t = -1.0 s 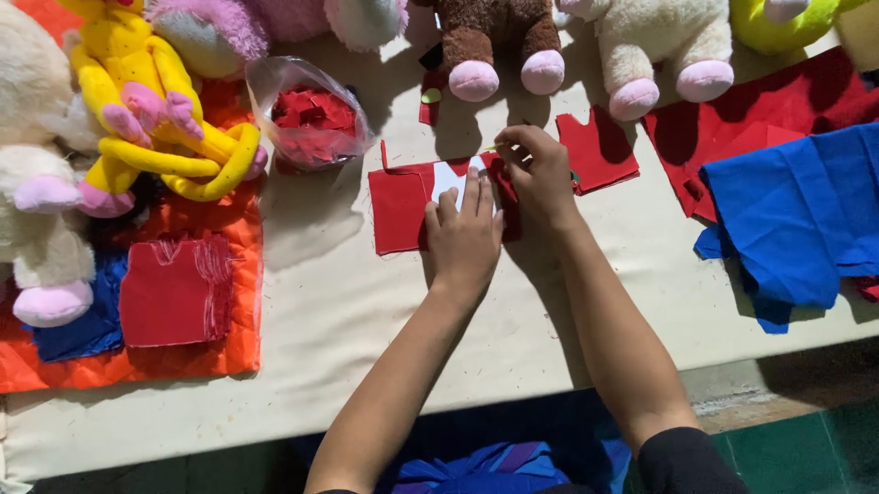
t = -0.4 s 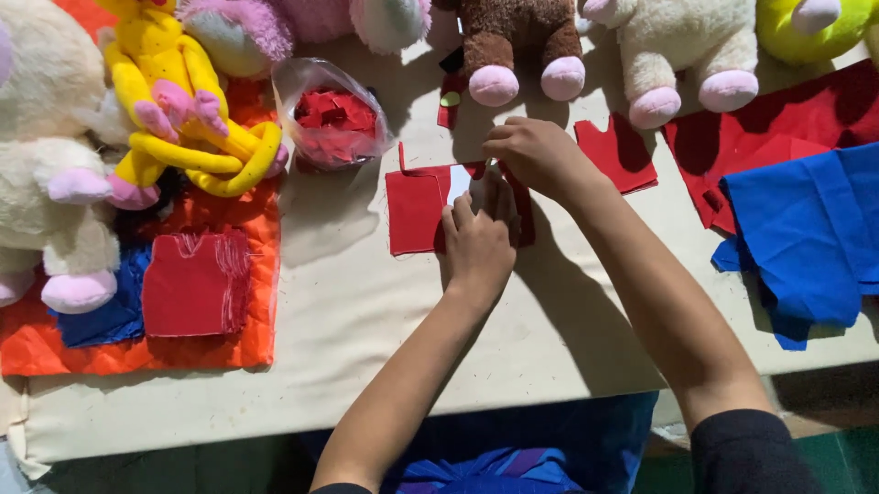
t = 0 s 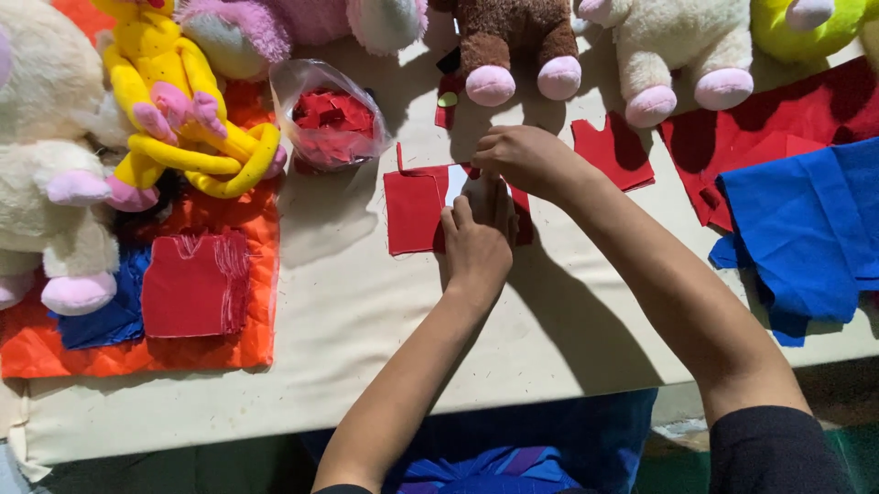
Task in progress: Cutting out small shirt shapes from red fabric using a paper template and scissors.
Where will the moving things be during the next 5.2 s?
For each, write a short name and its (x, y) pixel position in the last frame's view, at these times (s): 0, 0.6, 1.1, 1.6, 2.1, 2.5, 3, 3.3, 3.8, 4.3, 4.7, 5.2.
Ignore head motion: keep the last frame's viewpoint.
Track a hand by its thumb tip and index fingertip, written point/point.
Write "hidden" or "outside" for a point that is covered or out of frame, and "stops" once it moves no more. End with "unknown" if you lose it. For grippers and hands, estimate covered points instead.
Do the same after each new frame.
small yellow tailor's chalk: hidden hidden hidden hidden hidden (477, 131) hidden hidden hidden hidden (525, 182) (520, 228)
left hand: (491, 241)/(487, 251) (490, 243)/(483, 255) (493, 244)/(488, 246) (490, 248)/(486, 233) (491, 240)/(480, 201) (490, 236)/(475, 232) (520, 215)/(499, 199) (518, 215)/(496, 206) (504, 228)/(498, 224) (505, 226)/(493, 222) (485, 200)/(495, 187) (497, 185)/(485, 194)
right hand: (497, 158)/(497, 170) (489, 173)/(489, 175) (492, 172)/(484, 174) (478, 170)/(484, 178) (479, 166)/(478, 170) (486, 130)/(482, 129) (458, 152)/(454, 164) (455, 151)/(455, 164) (456, 180)/(460, 189) (453, 178)/(437, 180) (535, 178)/(523, 179) (531, 226)/(524, 226)

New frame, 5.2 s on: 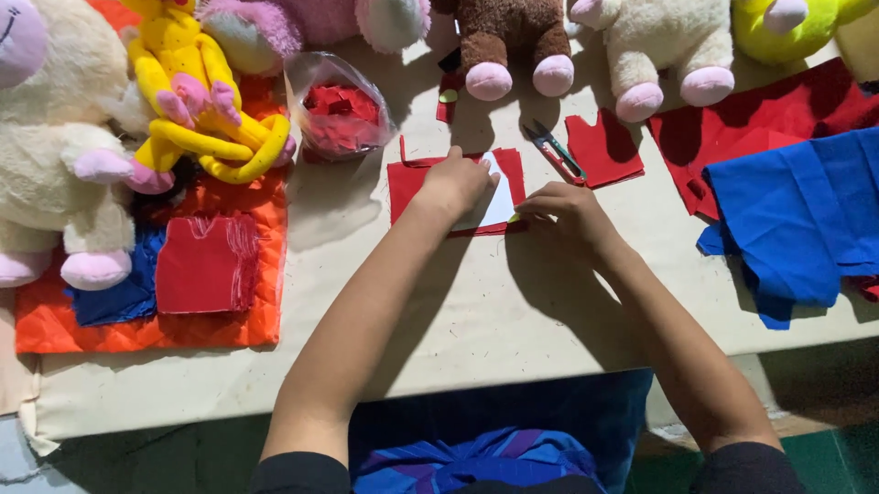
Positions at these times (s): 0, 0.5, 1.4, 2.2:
small yellow tailor's chalk: (515, 217) (502, 221) (505, 184) (546, 167)
left hand: (493, 177)/(482, 188) (485, 179)/(483, 195) (482, 185)/(482, 191) (488, 211)/(498, 199)
right hand: (525, 215)/(519, 215) (513, 223)/(506, 220) (505, 204)/(505, 187) (552, 166)/(549, 157)

